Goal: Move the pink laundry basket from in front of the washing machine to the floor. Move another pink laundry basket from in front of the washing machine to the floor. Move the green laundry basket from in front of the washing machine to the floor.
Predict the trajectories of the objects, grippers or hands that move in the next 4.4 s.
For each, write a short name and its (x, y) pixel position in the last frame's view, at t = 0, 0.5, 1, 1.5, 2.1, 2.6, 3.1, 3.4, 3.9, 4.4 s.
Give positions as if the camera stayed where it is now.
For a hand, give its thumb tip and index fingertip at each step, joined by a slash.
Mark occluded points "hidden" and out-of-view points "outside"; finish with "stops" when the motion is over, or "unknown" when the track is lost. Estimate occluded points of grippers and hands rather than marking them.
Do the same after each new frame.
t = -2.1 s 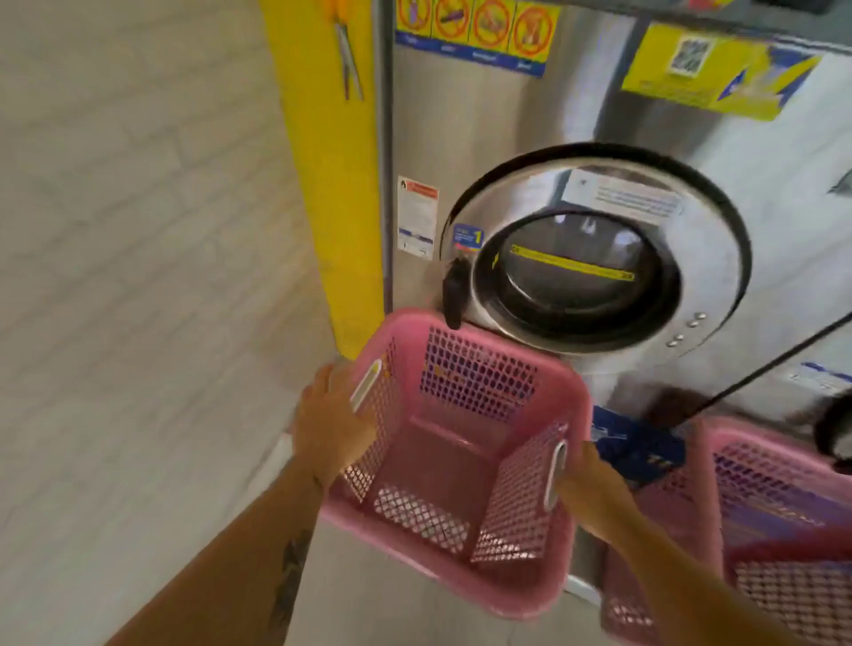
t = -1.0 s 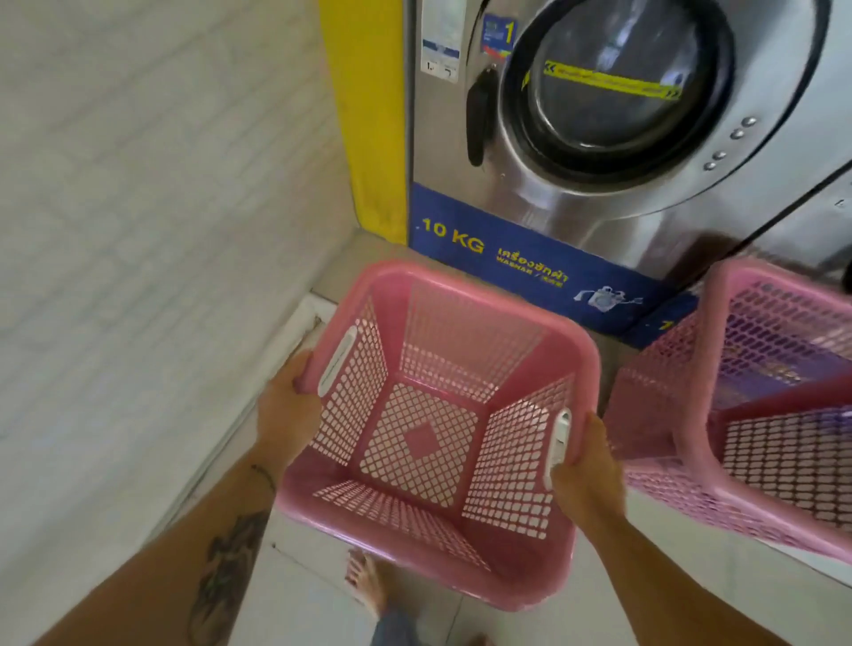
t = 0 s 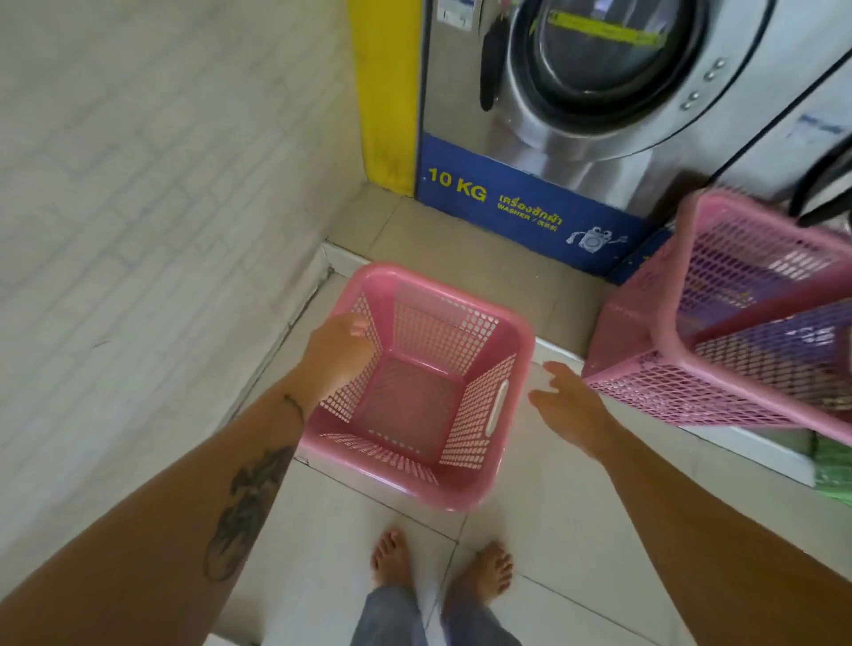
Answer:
pink laundry basket: (732, 320) (732, 320) (732, 320) (751, 328) (735, 347) (750, 424) (681, 474) (643, 478) (655, 484) (655, 484)
left hand: (362, 342)/(375, 321) (687, 262)/(697, 251) outside (780, 238)/(747, 250) (701, 274)/(707, 238) (708, 356)/(712, 333) (634, 423)/(621, 385) (590, 442)/(583, 407) (660, 436)/(668, 436) outside
right hand: (536, 390)/(547, 361) outside outside outside outside outside (840, 517)/(834, 485) (760, 528)/(761, 495) (842, 528)/(849, 490) outside

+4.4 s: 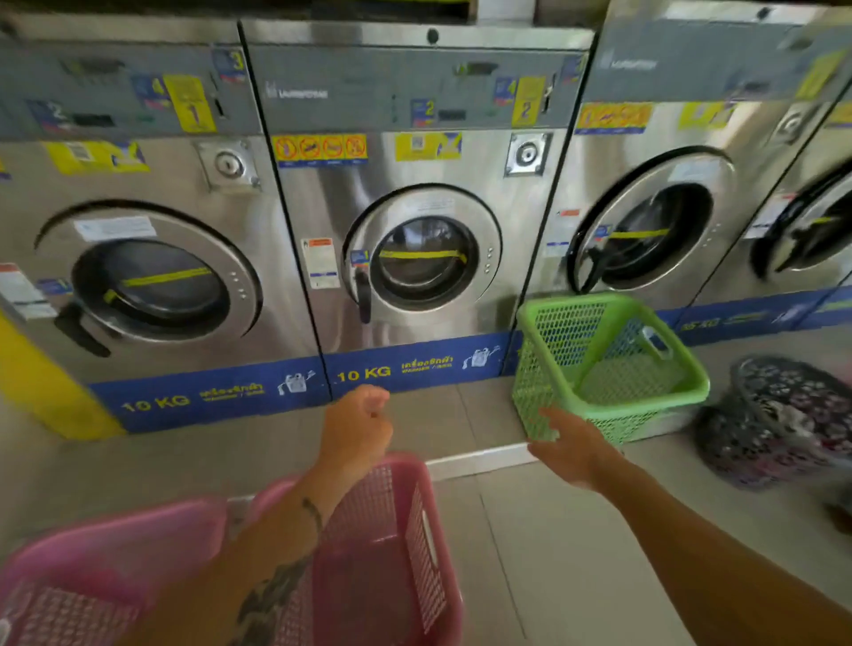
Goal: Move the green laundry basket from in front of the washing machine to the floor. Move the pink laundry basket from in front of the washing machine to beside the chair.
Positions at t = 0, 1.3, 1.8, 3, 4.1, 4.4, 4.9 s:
green laundry basket: (602, 370) (641, 329) (605, 363) (574, 508) (483, 529) stops
left hand: (382, 410)/(396, 393) (612, 317)/(597, 311) (568, 367)/(540, 351) (507, 535)/(494, 515) (595, 526)/(586, 526) (627, 529)/(582, 520) outside
right hand: (541, 445)/(549, 412) (718, 314)/(713, 299) (678, 341)/(668, 325) (659, 474)/(652, 458) (706, 463)/(684, 443) (681, 448)/(648, 417) (422, 636)/(386, 536)

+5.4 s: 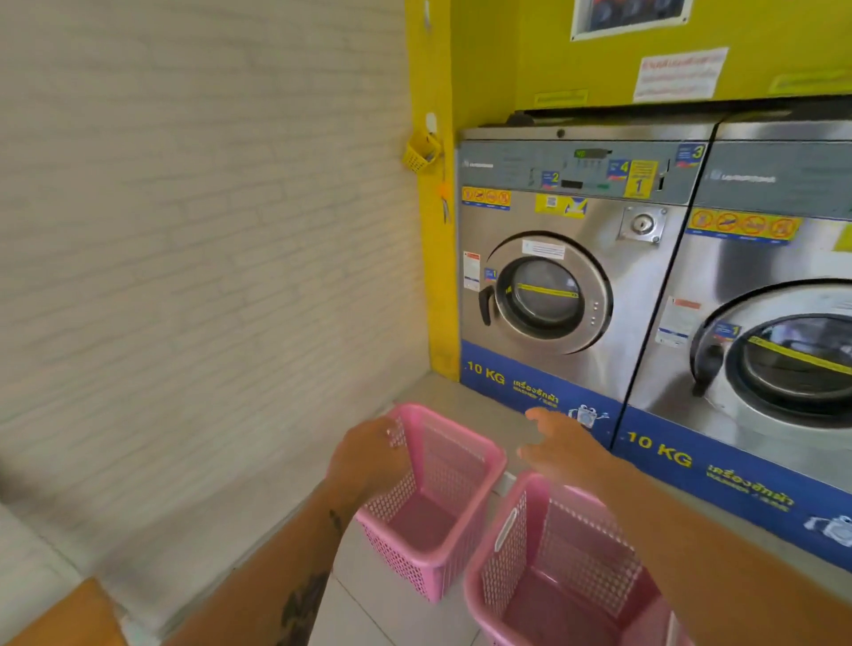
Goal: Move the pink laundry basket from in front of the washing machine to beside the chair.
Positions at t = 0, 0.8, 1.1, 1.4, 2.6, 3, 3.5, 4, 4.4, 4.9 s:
pink laundry basket: (429, 495) (429, 495) (418, 483) (414, 475) (233, 576) outside hidden hidden hidden hidden
left hand: (406, 442)/(405, 419) (381, 427)/(381, 408) (374, 441)/(378, 418) (364, 431)/(371, 411) outside unknown
right hand: (521, 450)/(527, 410) (461, 472)/(467, 469) (459, 485)/(479, 471) (460, 479)/(477, 454) (318, 463)/(295, 418) outside unknown

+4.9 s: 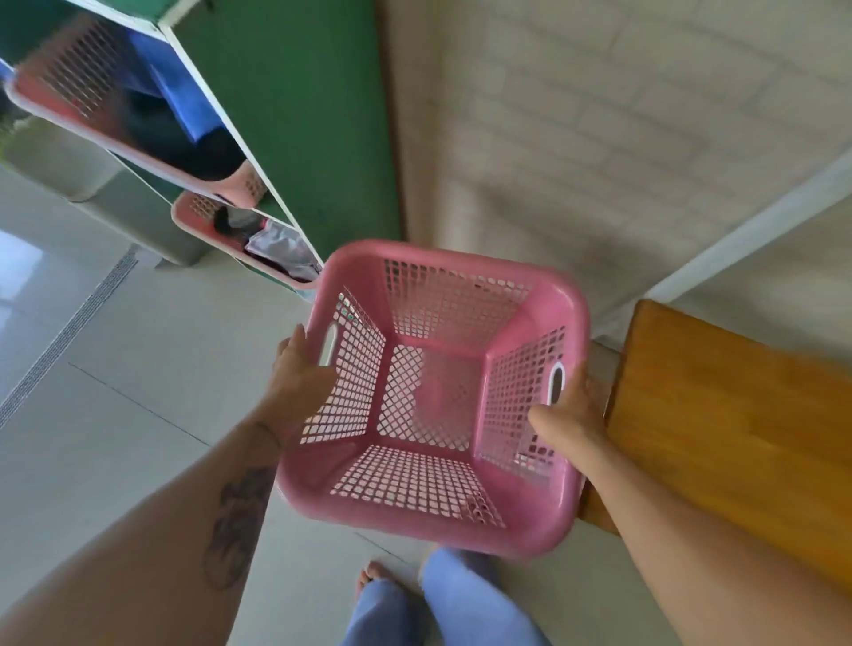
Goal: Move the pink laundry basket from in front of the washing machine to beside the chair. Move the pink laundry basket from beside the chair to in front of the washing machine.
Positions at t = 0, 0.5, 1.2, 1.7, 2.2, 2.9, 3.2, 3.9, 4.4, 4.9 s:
pink laundry basket: (433, 397) (433, 400) (474, 624) stops
left hand: (332, 378)/(315, 339) (333, 380)/(341, 358) outside unknown
right hand: (539, 413)/(573, 355) (562, 426)/(562, 374) unknown

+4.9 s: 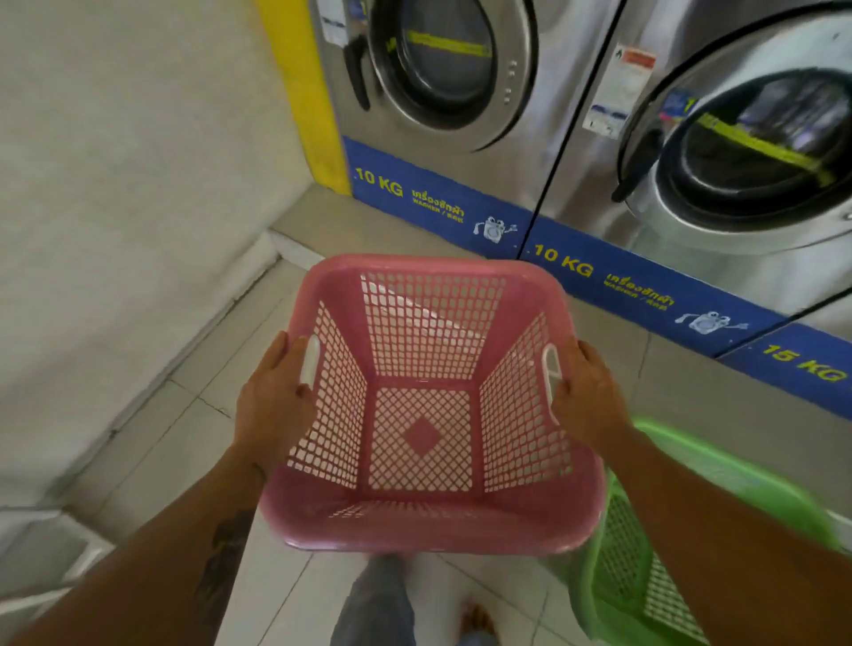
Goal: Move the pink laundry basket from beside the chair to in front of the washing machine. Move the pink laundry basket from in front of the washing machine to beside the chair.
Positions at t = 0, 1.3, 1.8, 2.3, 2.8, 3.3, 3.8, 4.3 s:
pink laundry basket: (433, 406) hidden hidden hidden hidden outside outside outside

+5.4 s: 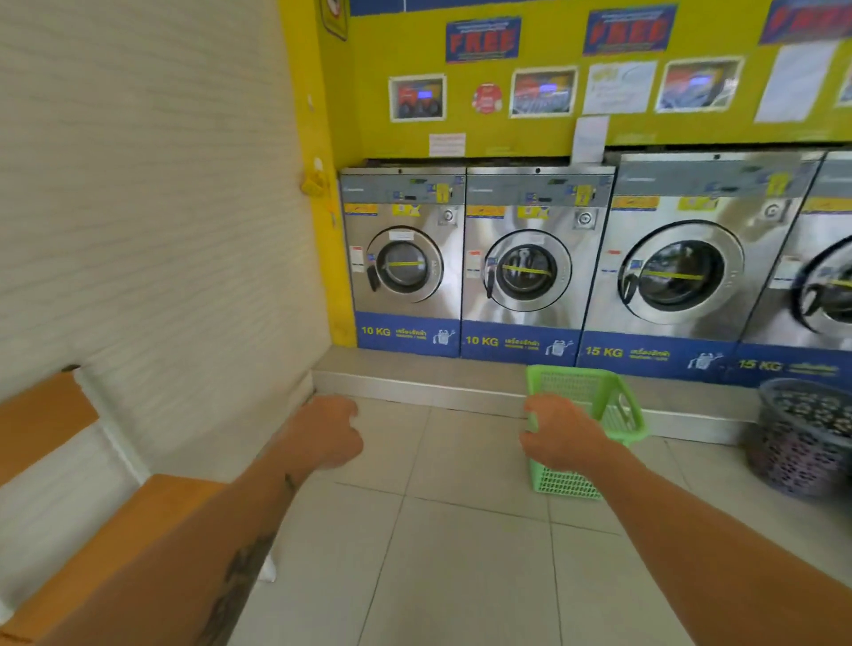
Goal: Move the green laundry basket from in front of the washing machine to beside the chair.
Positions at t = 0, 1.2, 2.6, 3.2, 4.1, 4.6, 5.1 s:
green laundry basket: (583, 426) (583, 426) (581, 406) (547, 347) (384, 519) outside outside
left hand: (358, 429)/(361, 408) (558, 322)/(557, 324) (534, 379)/(529, 362) (515, 335)/(500, 319) (360, 628)/(302, 593) outside unknown
right hand: (529, 432)/(531, 416) (644, 326)/(647, 323) (626, 378)/(620, 360) (581, 307)/(567, 291) (401, 398)/(368, 376) (88, 507)/(12, 483) outside

